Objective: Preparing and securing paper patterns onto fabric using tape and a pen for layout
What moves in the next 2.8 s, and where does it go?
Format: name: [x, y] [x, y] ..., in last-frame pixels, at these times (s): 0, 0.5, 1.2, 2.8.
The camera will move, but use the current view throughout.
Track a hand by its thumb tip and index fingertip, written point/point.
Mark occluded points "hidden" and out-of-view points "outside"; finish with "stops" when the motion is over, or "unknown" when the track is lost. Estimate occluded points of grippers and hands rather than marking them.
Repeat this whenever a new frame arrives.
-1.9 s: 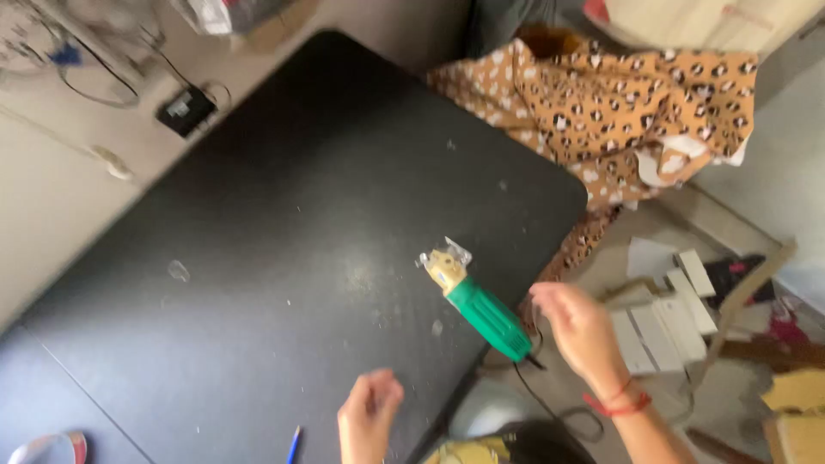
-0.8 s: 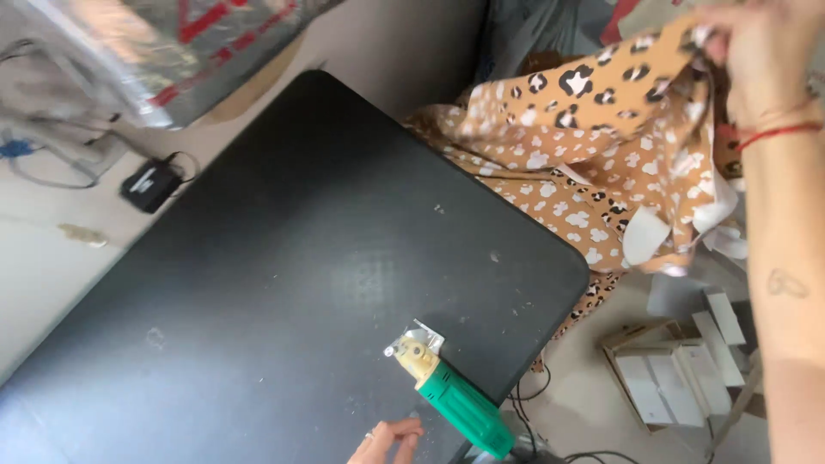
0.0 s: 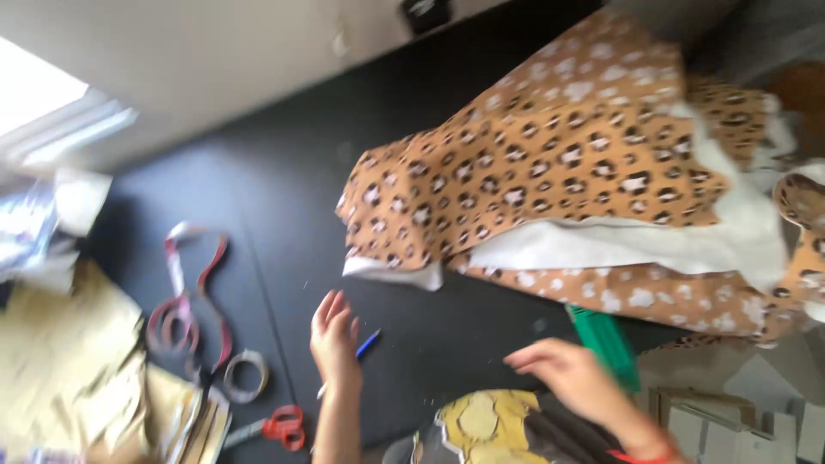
leopard-print fabric with white backing: [567, 193] [582, 200] [490, 191] [423, 234]
left hand: [348, 314]/[334, 296] [479, 238]/[498, 223] [239, 310]/[223, 299] [393, 374]/[382, 400]
right hand: [531, 362]/[512, 364] [605, 327]/[581, 325] [629, 283]/[613, 282] unknown

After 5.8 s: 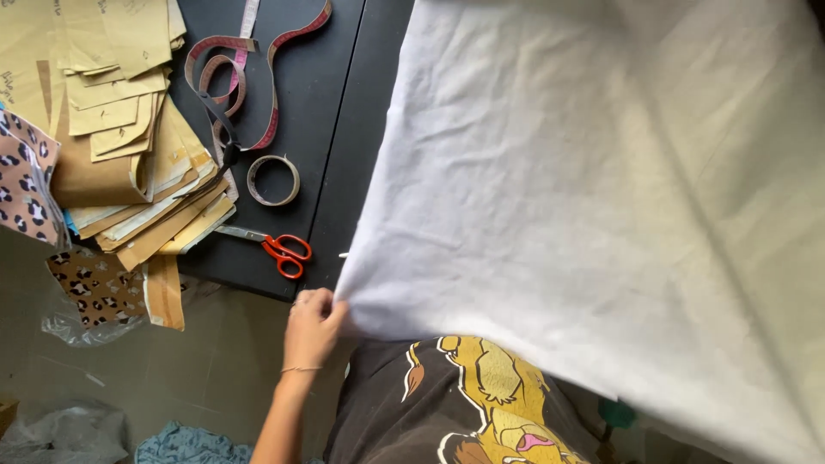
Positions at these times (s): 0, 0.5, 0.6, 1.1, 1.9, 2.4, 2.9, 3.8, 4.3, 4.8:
leopard-print fabric with white backing: [593, 193] [589, 150] [588, 144] [588, 160] [588, 160] [588, 160] [604, 182] [605, 155] [568, 160] [565, 143]
green electric fabric cutter: [616, 412] [616, 412] [616, 412] [616, 412] [565, 347] [578, 371] stops
blue and white pen: [389, 241] [389, 241] [389, 241] [389, 241] [413, 299] [398, 303] stops
left hand: [344, 303]/[336, 310] [373, 96]/[377, 94] [383, 94]/[385, 93] [387, 122]/[365, 96] [406, 298]/[400, 296] [360, 211]/[340, 195] [356, 187]/[327, 206] [463, 150]/[458, 104] [355, 101]/[349, 97] [348, 65]/[346, 68]

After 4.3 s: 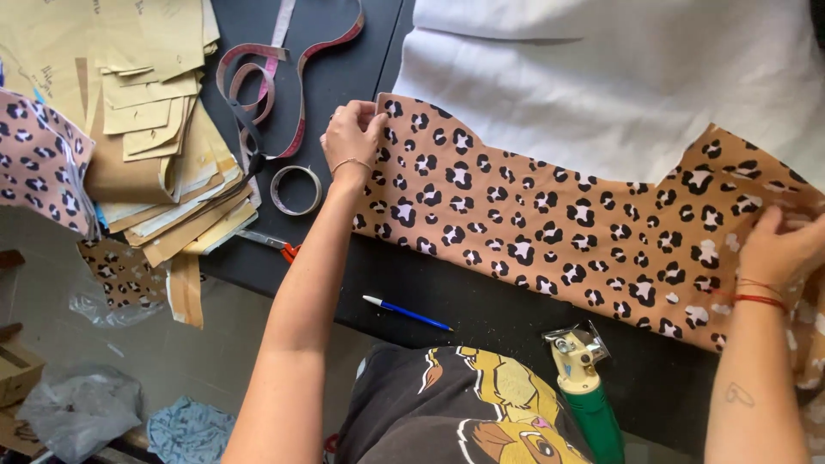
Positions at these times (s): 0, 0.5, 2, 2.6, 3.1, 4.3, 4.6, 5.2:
leopard-print fabric with white backing: [593, 187] [591, 168] [621, 176] [621, 176] [669, 105] [553, 139] stops
blue and white pen: [407, 313] [407, 313] [407, 313] [407, 313] [407, 313] [407, 313] [407, 313] [374, 263]
left hand: [382, 116]/[376, 111] [379, 84]/[376, 87] [397, 229]/[368, 195] [392, 268]/[401, 248] [388, 76]/[410, 82] [387, 285]/[371, 253] [312, 302]/[314, 286] [142, 223]/[149, 210]
right hand: [785, 208]/[798, 219] outside [652, 339]/[678, 315] [684, 366]/[673, 360] outside [627, 333]/[623, 323] [453, 344]/[452, 322] [349, 294]/[358, 281]

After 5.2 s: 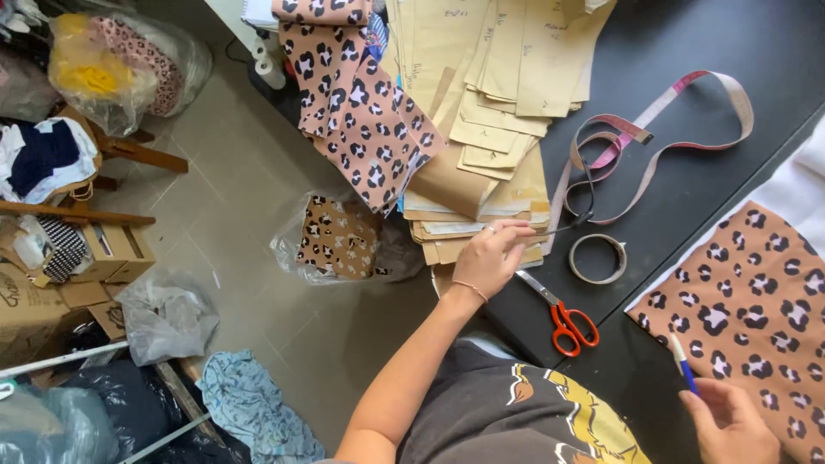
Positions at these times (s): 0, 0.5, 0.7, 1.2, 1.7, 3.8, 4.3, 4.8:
blue and white pen: [685, 367] [665, 301] [687, 329] [704, 341] [694, 336] [719, 343] [691, 320] outside
tan paper pattern marked 12 Esp: hidden hidden hidden hidden hidden [618, 173] [599, 238] [717, 320]
left hand: [521, 244]/[533, 236] [499, 249]/[494, 218] [509, 253]/[491, 211] [511, 241]/[507, 211] [518, 249]/[516, 230] [669, 253]/[695, 203] [601, 321]/[597, 300] [555, 280]/[536, 256]
right hand: [679, 395]/[690, 384] [662, 320]/[674, 314] [669, 324]/[685, 329] [669, 323]/[676, 326] [660, 320]/[662, 314] [734, 361]/[702, 352] [665, 317]/[702, 312] outside

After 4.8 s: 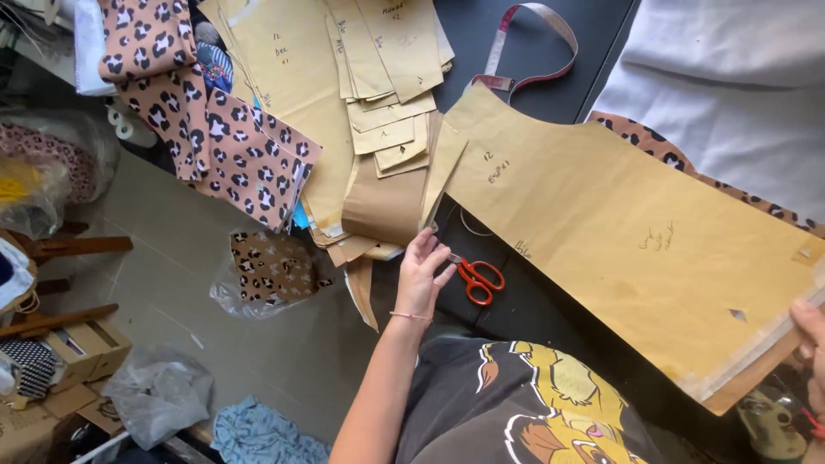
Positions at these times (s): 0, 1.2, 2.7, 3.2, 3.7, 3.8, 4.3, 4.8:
blue and white pen: [815, 423] hidden hidden [396, 147] [376, 198] [377, 201] [387, 199] [552, 171]
tan paper pattern marked 12 Esp: [619, 232] hidden [430, 61] [430, 61] [430, 61] [430, 61] [430, 61] [434, 90]
tan paper pattern marked 12 Del: [294, 84] [294, 84] hidden hidden [314, 94] [312, 84] [317, 99] [318, 106]
stack of tan paper patterns: [367, 116] [367, 116] [384, 86] [367, 92] [358, 149] [358, 139] [359, 144] [366, 115]
left hand: [446, 248]/[432, 229] [359, 216]/[353, 200] [323, 159]/[342, 94] [314, 138]/[336, 116] [326, 188]/[330, 175] [326, 188]/[331, 178] [330, 185]/[328, 171] [299, 175]/[284, 157]

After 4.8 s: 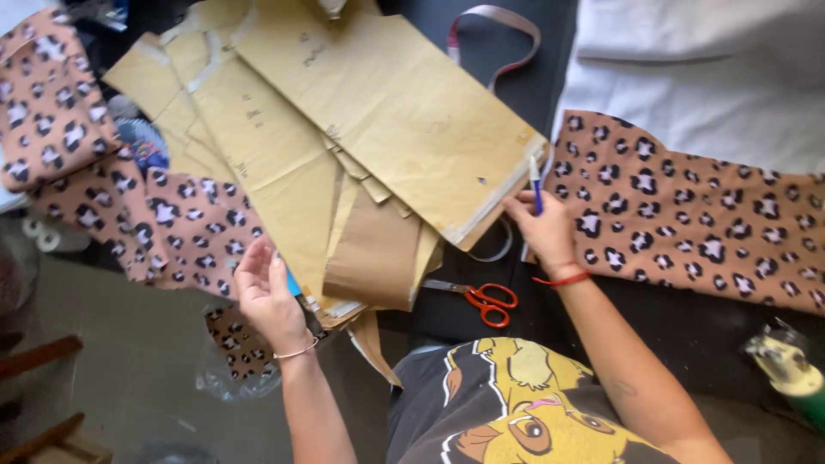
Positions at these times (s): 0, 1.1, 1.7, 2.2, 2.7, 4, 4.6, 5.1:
blue and white pen: [536, 187] outside outside outside [766, 246] [491, 288] [748, 309] outside
tan paper pattern marked 12 Esp: [393, 122] [710, 230] [710, 240] [730, 253] [578, 180] [365, 150] stops
tan paper pattern marked 12 Del: [264, 161] [264, 161] [264, 161] [264, 161] [264, 161] [210, 140] [751, 273] [723, 258]
left hand: [281, 259]/[259, 243] [583, 253]/[559, 240] [570, 257]/[562, 243] [564, 253]/[552, 234] [371, 229]/[360, 220] [329, 236]/[332, 244] [692, 303]/[705, 307] [603, 266]/[602, 245]
right hand: [510, 200]/[520, 198] outside outside unknown

